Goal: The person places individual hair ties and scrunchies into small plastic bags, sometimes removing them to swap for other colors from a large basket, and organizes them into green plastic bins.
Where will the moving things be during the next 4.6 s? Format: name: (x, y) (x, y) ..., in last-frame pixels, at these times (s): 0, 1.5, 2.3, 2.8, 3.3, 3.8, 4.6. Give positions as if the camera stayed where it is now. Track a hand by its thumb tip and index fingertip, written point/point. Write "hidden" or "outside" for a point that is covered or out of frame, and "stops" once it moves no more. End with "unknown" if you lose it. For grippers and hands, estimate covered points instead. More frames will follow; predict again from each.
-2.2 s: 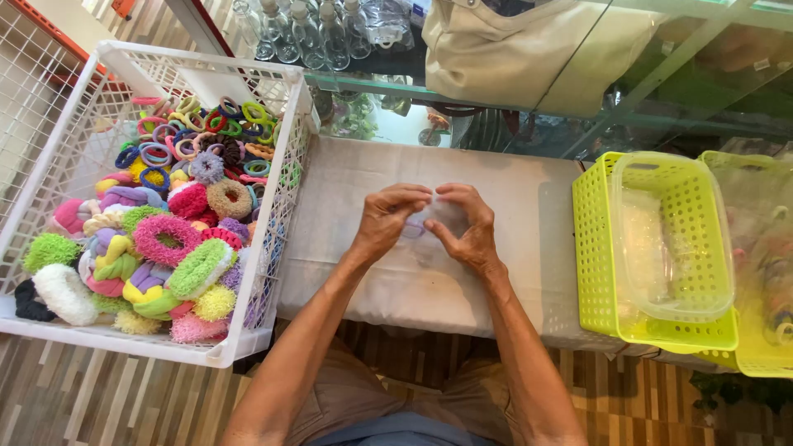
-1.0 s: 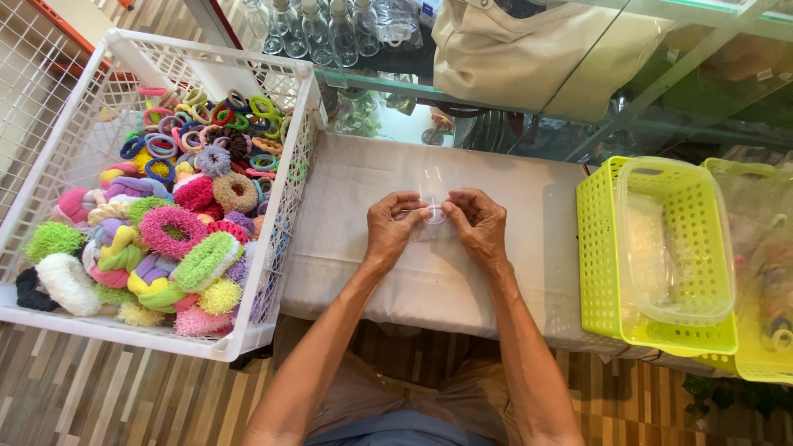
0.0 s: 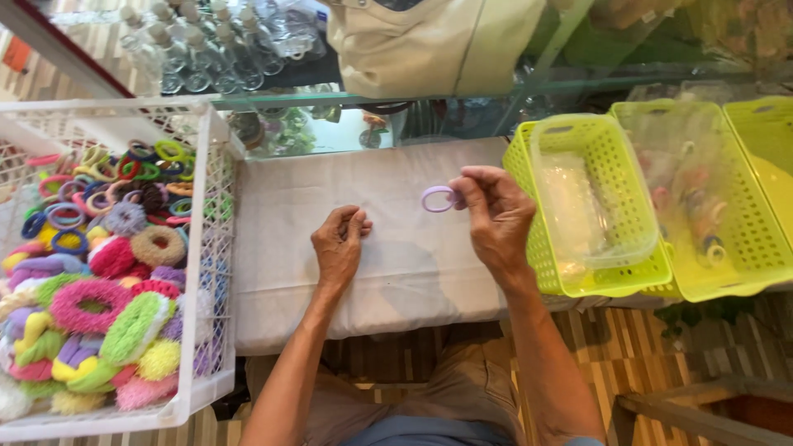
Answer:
lilac hair tie in a clear bag: (437, 198) (689, 243) stops
small clear plastic bag: hidden hidden (585, 202) (461, 196) (384, 224) (383, 225) (368, 225)
right hand: (462, 181)/(465, 171) (592, 189)/(606, 174) (599, 189)/(591, 186) (481, 189)/(479, 182) (390, 224)/(390, 217) (402, 223)/(415, 195) (505, 200)/(511, 188)

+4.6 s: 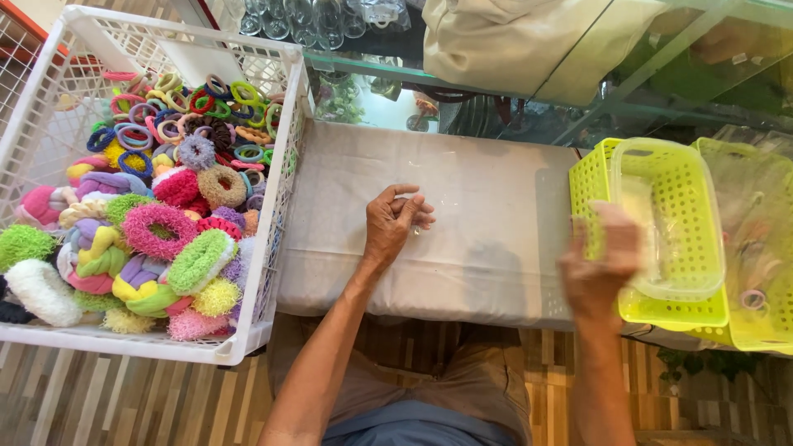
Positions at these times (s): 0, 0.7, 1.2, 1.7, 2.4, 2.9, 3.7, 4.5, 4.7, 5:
pink hair tie: hidden hidden hidden hidden hidden hidden hidden (288, 130) (384, 180) (432, 207)
small clear plastic bag: (428, 211) (447, 220) (436, 238) (435, 223) (431, 227) stops
left hand: (419, 196)/(420, 190) (392, 191)/(424, 192) (431, 210)/(426, 197) (421, 211)/(411, 189) (214, 132)/(214, 131) (153, 132)/(163, 131) (176, 137)/(169, 139) (288, 149)/(278, 150) (381, 200)/(377, 193) (432, 219)/(431, 212)
right hand: (581, 216)/(591, 206) (477, 203)/(478, 187) (449, 208)/(457, 181) (449, 207)/(456, 186) (448, 208)/(452, 189) (450, 209)/(455, 190) (452, 210)/(457, 192) (447, 207)/(448, 191) (448, 208)/(448, 194) (451, 201)/(446, 198)

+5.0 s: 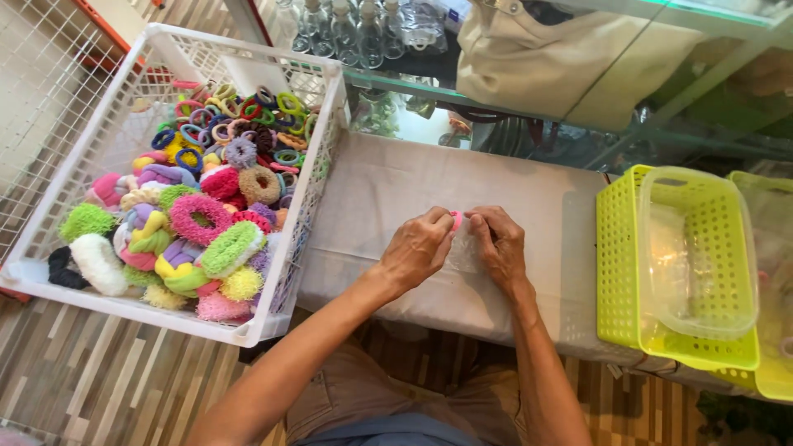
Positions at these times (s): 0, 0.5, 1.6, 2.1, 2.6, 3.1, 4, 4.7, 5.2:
pink hair tie: (455, 221) (465, 218) (485, 210) (475, 214) (461, 218) (460, 224) (451, 246) (451, 230) (472, 200)
small clear plastic bag: (461, 248) (461, 248) (445, 252) (445, 251) (446, 250) (446, 252) (449, 242) (451, 229) (465, 208)
left hand: (453, 232)/(453, 225) (455, 221)/(450, 191) (455, 223)/(450, 206) (452, 215)/(452, 208) (447, 207)/(454, 208) (449, 207)/(453, 209) (435, 196)/(440, 195) (449, 215)/(446, 202) (472, 245)/(467, 207)
right hand: (474, 216)/(470, 212) (478, 217)/(475, 218) (498, 208)/(500, 199) (484, 212)/(484, 202) (477, 218)/(470, 206) (472, 214)/(473, 206) (469, 224)/(494, 190) (468, 223)/(480, 203) (461, 229)/(469, 208)

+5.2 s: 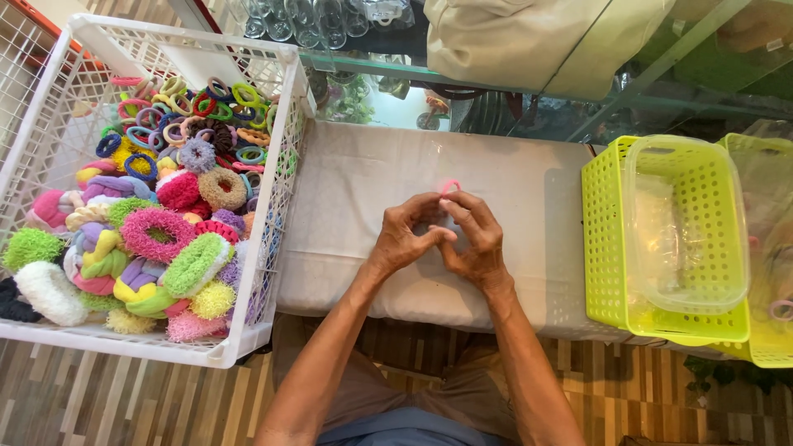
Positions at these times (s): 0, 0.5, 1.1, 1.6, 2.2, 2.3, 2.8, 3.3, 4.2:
pink hair tie: (450, 190) (446, 210) (442, 214) (441, 213) (450, 208) (454, 206) (581, 246) outside hidden
small clear plastic bag: (444, 198) (436, 188) (442, 209) (441, 200) (450, 197) (455, 195) (588, 227) outside hidden
left hand: (453, 237)/(445, 196) (427, 208)/(434, 205) (433, 213)/(431, 199) (434, 215)/(432, 202) (432, 206)/(430, 196) (429, 204)/(429, 196) (429, 210)/(427, 198) (436, 214)/(433, 199) (437, 210)/(431, 195)
right hand: (440, 221)/(447, 199) (451, 211)/(475, 179) (454, 213)/(457, 207) (450, 211)/(453, 207) (468, 203)/(468, 199) (473, 201)/(474, 195) (615, 251)/(623, 241) outside (696, 245)/(713, 230)

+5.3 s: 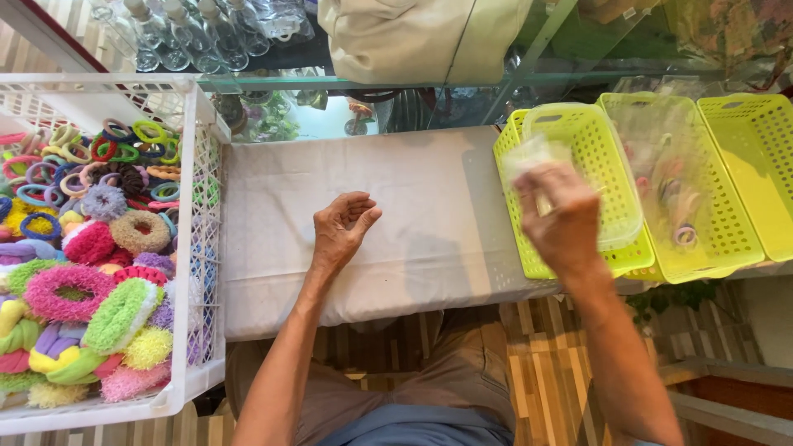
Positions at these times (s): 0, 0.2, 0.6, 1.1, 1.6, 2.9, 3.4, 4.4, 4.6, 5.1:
small clear plastic bag: (533, 161) (417, 204) (385, 211) (387, 210) (395, 205) (383, 243) (389, 234) (383, 226) (383, 227) (377, 223)
left hand: (377, 210)/(368, 195) (383, 218)/(370, 197) (364, 208)/(367, 197) (352, 199)/(350, 181) (367, 207)/(368, 203) (378, 221)/(375, 213) (386, 230)/(377, 210) (396, 238)/(368, 187) (392, 231)/(366, 188) (369, 234)/(360, 230)
right hand: (517, 183)/(519, 178) (424, 212)/(427, 200) (377, 237)/(378, 218) (398, 208)/(411, 190) (426, 194)/(418, 179) (384, 218)/(393, 201) (389, 216)/(394, 211) (385, 197)/(384, 204) (386, 192)/(380, 196) (375, 205)/(380, 205)

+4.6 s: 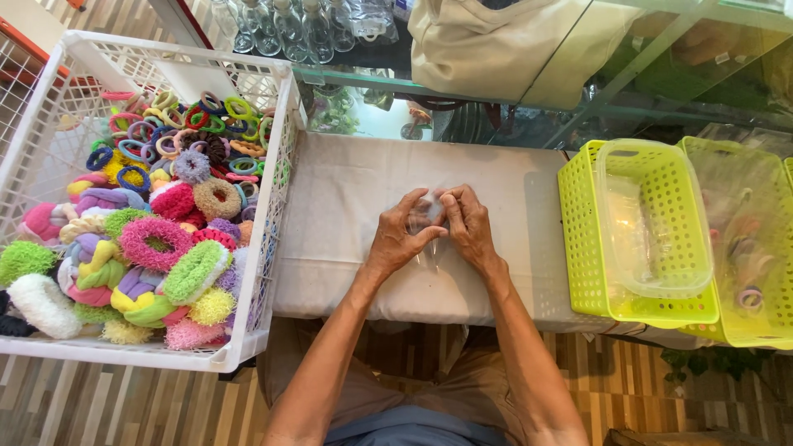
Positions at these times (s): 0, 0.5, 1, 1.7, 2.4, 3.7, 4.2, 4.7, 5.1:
cream hair tie: hidden hidden hidden hidden hidden (423, 211) (432, 202) (445, 193) (450, 196)
left hand: (445, 235)/(426, 189) (423, 234)/(415, 229) (364, 212)/(360, 204) (259, 187)/(251, 181) (175, 177)/(179, 171) (410, 208)/(422, 199) (423, 202)/(421, 190) (422, 219)/(421, 207) (419, 220)/(412, 213)
right hand: (446, 196)/(439, 199) (432, 207)/(437, 208) (430, 208)/(432, 211) (425, 210)/(430, 212) (427, 210)/(433, 213) (422, 218)/(430, 203) (437, 201)/(435, 200) (446, 198)/(444, 191) (457, 194)/(462, 190)

